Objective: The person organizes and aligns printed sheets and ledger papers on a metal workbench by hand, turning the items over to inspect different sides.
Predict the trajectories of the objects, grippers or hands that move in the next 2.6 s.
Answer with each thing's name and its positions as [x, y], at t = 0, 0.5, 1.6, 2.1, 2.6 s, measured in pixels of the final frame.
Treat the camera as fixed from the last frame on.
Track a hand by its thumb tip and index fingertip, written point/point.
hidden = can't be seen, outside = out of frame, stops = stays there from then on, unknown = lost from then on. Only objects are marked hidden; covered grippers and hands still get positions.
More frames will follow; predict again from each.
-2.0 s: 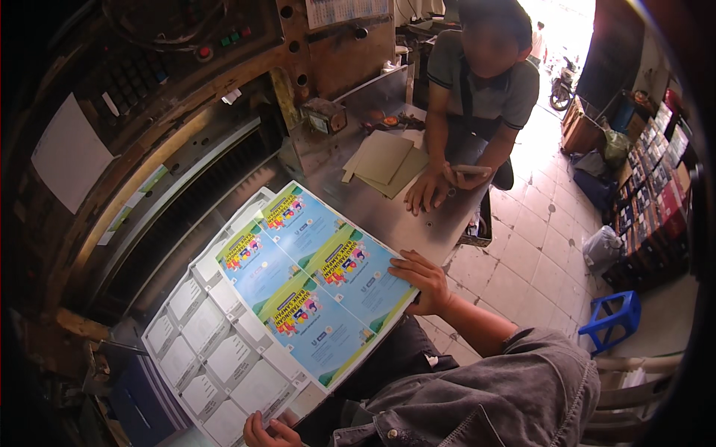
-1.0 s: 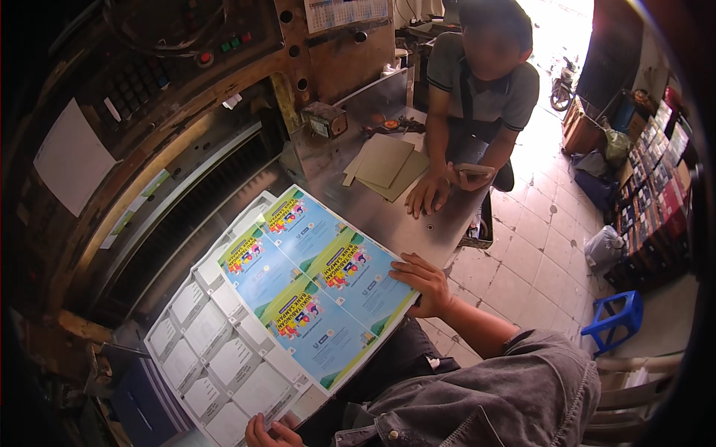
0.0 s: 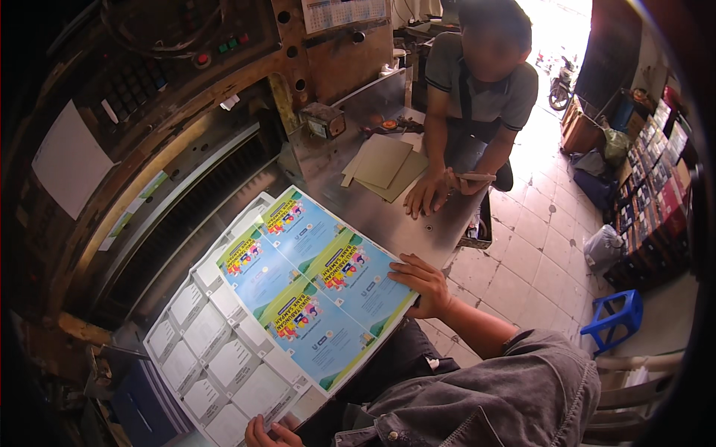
left hand: [271, 423]/[259, 418] [271, 423]/[260, 418] outside unknown

